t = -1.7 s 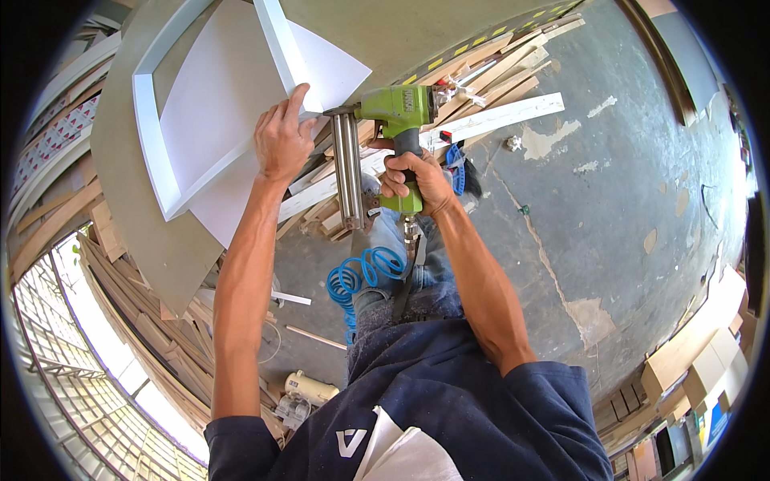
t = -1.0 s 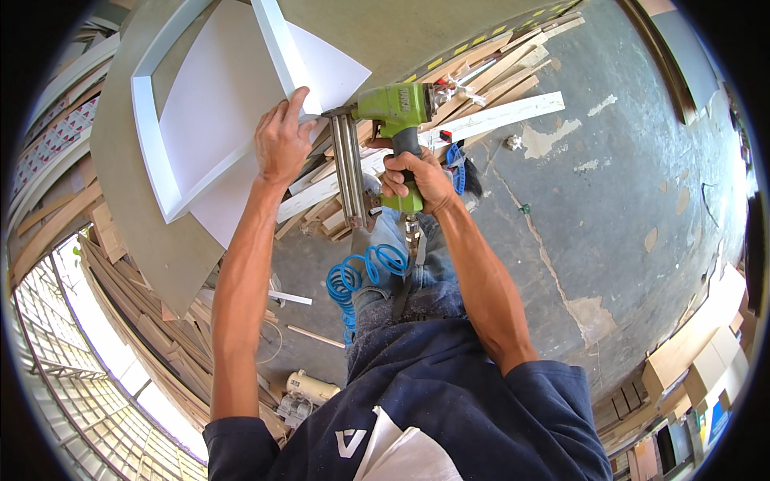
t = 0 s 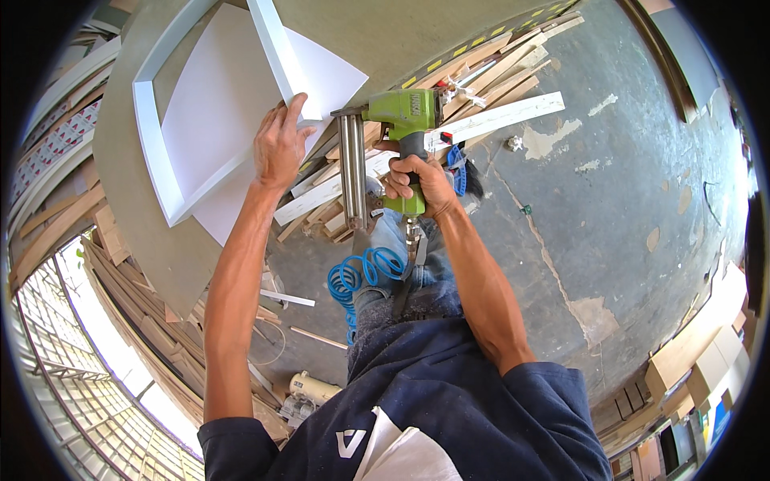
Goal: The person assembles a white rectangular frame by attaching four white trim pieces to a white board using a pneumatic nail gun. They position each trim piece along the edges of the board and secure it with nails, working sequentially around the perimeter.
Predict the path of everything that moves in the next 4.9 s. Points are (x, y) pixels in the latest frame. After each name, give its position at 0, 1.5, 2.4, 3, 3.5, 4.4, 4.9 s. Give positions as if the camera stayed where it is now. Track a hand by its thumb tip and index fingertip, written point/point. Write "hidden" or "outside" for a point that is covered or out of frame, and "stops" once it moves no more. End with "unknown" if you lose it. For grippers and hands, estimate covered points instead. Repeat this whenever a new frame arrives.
green pneumatic nail gun: (398, 136) (396, 137) (391, 135) (403, 143) (449, 150) (394, 11) outside
white rectangular frame: (214, 102) (213, 101) (216, 100) (215, 99) (188, 104) (229, 79) (230, 101)
blue coiled air hose: (357, 273) (358, 273) (358, 273) (360, 272) (331, 291) (202, 307) (258, 239)
left hand: (313, 128)/(305, 94) (305, 141)/(303, 87) (302, 139)/(303, 86) (317, 130)/(306, 87) (311, 129)/(301, 94) (208, 188)/(200, 194) (253, 233)/(244, 238)
right hand: (397, 165)/(379, 146) (398, 168)/(377, 148) (390, 168)/(370, 151) (403, 171)/(384, 154) (457, 164)/(436, 143) (431, 2)/(426, 9) outside/(476, 1)

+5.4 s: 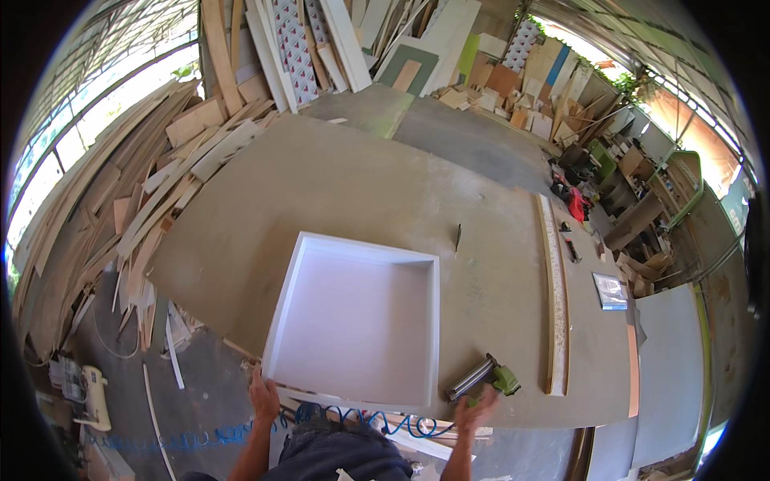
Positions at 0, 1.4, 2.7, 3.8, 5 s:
white rectangular frame: (357, 319) (351, 307) (354, 326) (325, 277) (436, 372)
white square board: (356, 327) (356, 327) (353, 330) (327, 282) (412, 362)
left hand: (269, 382)/(257, 367) (303, 368)/(277, 345) (252, 375)/(260, 344) (214, 280)/(212, 271) (401, 374)/(397, 347)
right hand: (466, 397)/(486, 385) (409, 343)/(409, 342) (425, 404)/(428, 398) (352, 400)/(374, 387) (465, 429)/(468, 424)

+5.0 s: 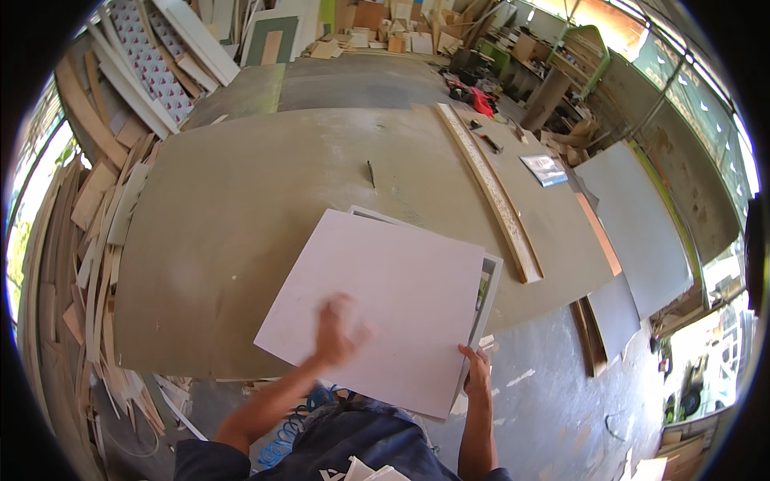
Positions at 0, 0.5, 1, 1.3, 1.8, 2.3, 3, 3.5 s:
white rectangular frame: (403, 305) (377, 308) (282, 301) (280, 308) (278, 307) hidden hidden hidden
white square board: (375, 308) (363, 308) (271, 302) stops
left hand: (370, 325)/(352, 302) (276, 292)/(270, 292) (199, 338)/(186, 341) (202, 342)/(195, 341) (203, 331)/(190, 320) (214, 397)/(204, 372) (211, 396)/(205, 374) (206, 394)/(201, 369)
right hand: (460, 347)/(460, 340) (438, 339)/(439, 339) (348, 295)/(352, 294) (354, 300)/(370, 287) (368, 363)/(377, 335) (377, 367)/(375, 344) (383, 354)/(377, 345) (376, 355)/(371, 348)

